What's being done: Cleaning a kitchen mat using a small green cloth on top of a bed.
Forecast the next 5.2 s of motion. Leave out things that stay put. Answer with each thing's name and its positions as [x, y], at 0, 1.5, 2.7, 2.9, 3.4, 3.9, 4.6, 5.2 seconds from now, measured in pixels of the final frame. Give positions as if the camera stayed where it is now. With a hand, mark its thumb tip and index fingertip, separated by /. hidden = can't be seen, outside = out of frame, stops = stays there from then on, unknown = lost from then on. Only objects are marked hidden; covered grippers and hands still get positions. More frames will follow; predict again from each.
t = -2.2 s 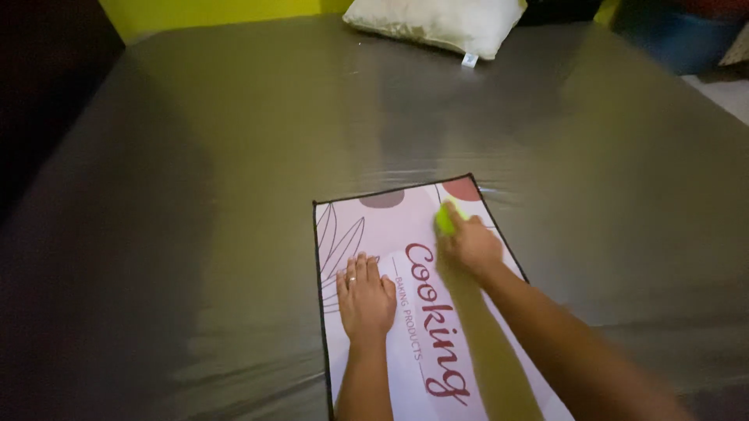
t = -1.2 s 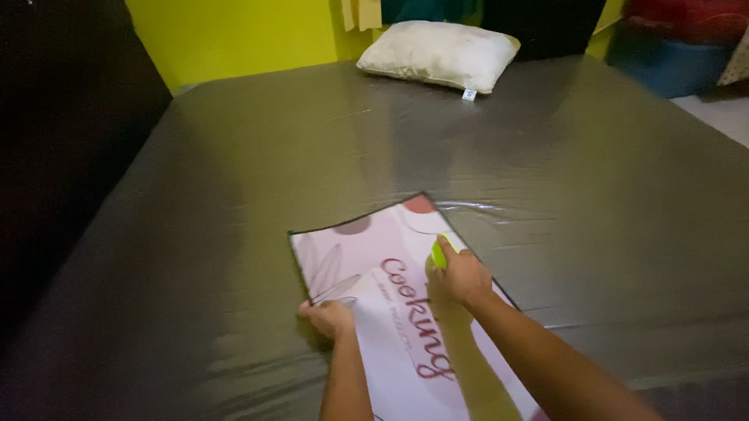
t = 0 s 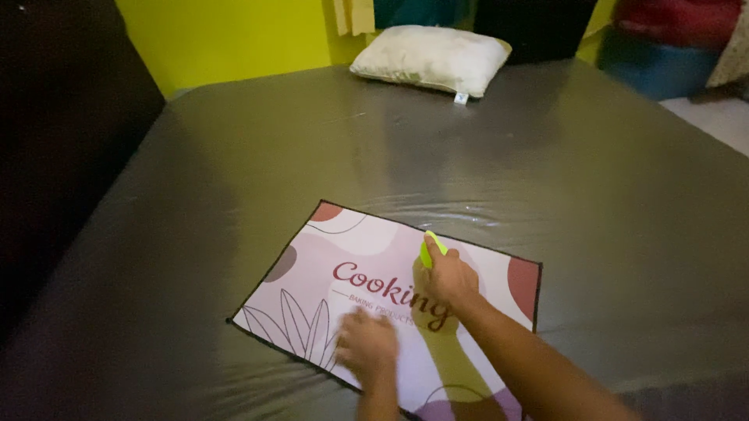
pink "Cooking" kitchen mat: [392, 310] [412, 321] stops
small lime-green scrub brush: [432, 249] [390, 263] [485, 222] [388, 244] [510, 231] [416, 249] [408, 256] [475, 235]
left hand: [381, 321]/[356, 316] [368, 297]/[359, 278] stops
right hand: [428, 278]/[429, 237] [384, 287]/[388, 250] [417, 259]/[426, 228] [382, 265]/[390, 232] [486, 250]/[505, 229] [409, 269]/[417, 236] [407, 274]/[417, 241] [458, 250]/[476, 255]

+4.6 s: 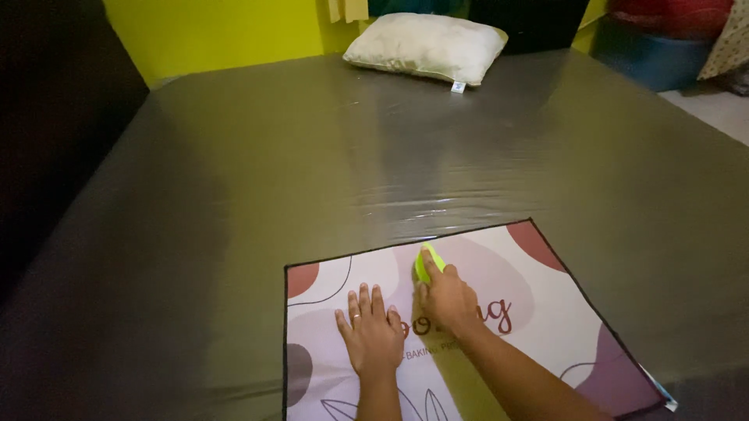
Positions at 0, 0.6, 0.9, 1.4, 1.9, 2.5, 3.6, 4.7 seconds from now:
small lime-green scrub brush: [427, 263] [495, 238] [441, 265] [476, 260] [507, 267] [452, 276] [530, 267] [477, 290]
left hand: [391, 309]/[373, 286] [392, 312]/[373, 288] [393, 313]/[370, 287] [392, 311]/[367, 290] [397, 326]/[378, 301] [419, 337]/[405, 308] stops
right hand: [427, 283]/[435, 246] [479, 255]/[496, 259] [438, 288]/[442, 252] [461, 276]/[476, 249] [492, 296]/[506, 257] [440, 297]/[450, 260] [508, 292]/[522, 252] [470, 317]/[477, 275]

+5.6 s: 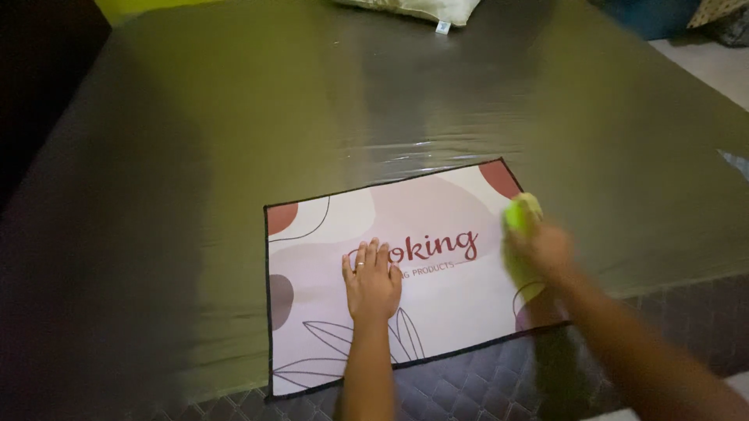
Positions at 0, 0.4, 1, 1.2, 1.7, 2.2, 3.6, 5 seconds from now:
small lime-green scrub brush: [521, 214] [457, 225] [522, 221] [438, 247] [557, 229] [440, 244] [486, 230] [484, 220]
left hand: [393, 267]/[383, 245] [393, 265]/[383, 244] [396, 266]/[384, 246] [402, 281]/[394, 259] [414, 293]/[397, 264] [413, 295]/[398, 268] [391, 287]/[376, 261] [376, 283]/[360, 261]
right hand: [510, 235]/[524, 204] [454, 250]/[458, 213] [511, 244]/[524, 210] [433, 268]/[440, 230] [538, 247]/[554, 214] [438, 268]/[441, 231] [479, 253]/[494, 216] [470, 240]/[480, 203]

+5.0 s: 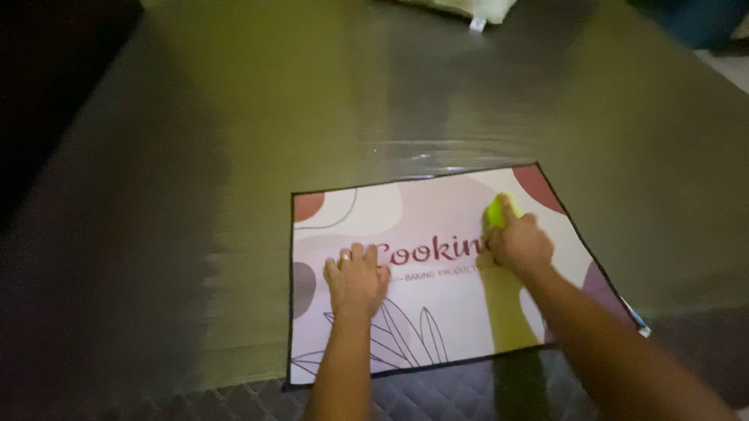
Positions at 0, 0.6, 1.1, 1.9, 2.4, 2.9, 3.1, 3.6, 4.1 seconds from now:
small lime-green scrub brush: [501, 213] [451, 188] [419, 182] [413, 173] [566, 168] [414, 172] [490, 164] [472, 174] [459, 202]
left hand: [389, 271]/[373, 247] [380, 234]/[366, 212] [378, 231]/[365, 209] [379, 231]/[366, 209] [378, 229]/[365, 208] [377, 231]/[365, 209] [379, 231]/[366, 208] [374, 236]/[368, 220] [370, 250]/[351, 227]
right hand: [486, 233]/[498, 196] [445, 206]/[454, 173] [411, 202]/[421, 167] [408, 193]/[414, 158] [499, 167]/[513, 157] [411, 190]/[415, 156] [482, 180]/[496, 150] [466, 195]/[478, 165] [455, 222]/[465, 187]

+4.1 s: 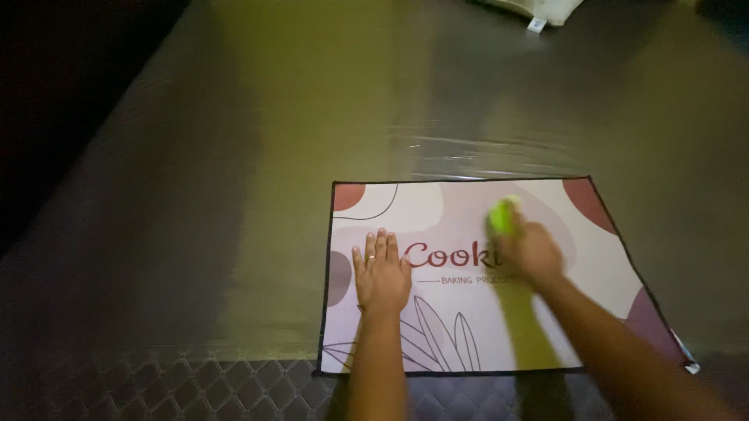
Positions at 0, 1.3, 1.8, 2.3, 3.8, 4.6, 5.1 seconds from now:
small lime-green scrub brush: [504, 216] [462, 240] [676, 257] [469, 252] [518, 246] [523, 255] [530, 268]
left hand: [407, 257]/[390, 232] [438, 285]/[429, 257] [438, 284]/[427, 257] [436, 284]/[427, 255] [437, 296]/[426, 268] [449, 307]/[435, 272] [437, 303]/[430, 274]
right hand: [499, 238]/[512, 201] [458, 267]/[465, 224] [605, 265]/[629, 231] [461, 279]/[470, 236] [498, 266]/[521, 229] [502, 275]/[524, 242] [517, 289]/[536, 250]

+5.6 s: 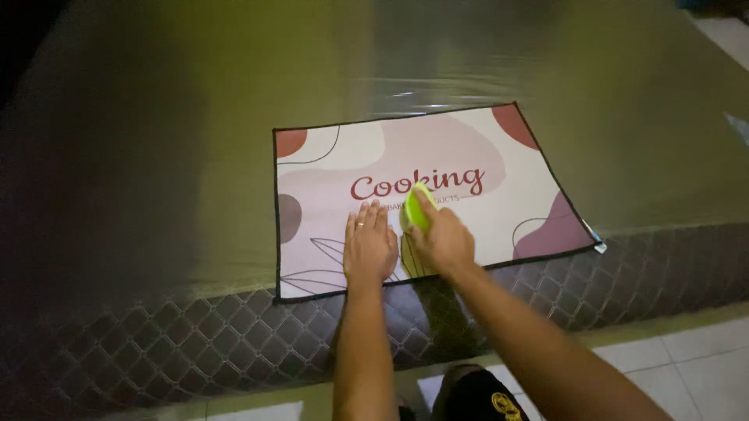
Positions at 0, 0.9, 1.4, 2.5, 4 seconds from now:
small lime-green scrub brush: [419, 206] [423, 210] [522, 205] [454, 179] [487, 172]
left hand: [390, 228]/[382, 206] [390, 229]/[381, 207] [410, 277]/[391, 243] [389, 230]/[383, 221] [388, 234]/[379, 232]
right hand: [412, 231]/[418, 190] [412, 235]/[421, 194] [507, 224]/[527, 187] [445, 208]/[449, 167] [473, 191]/[483, 151]

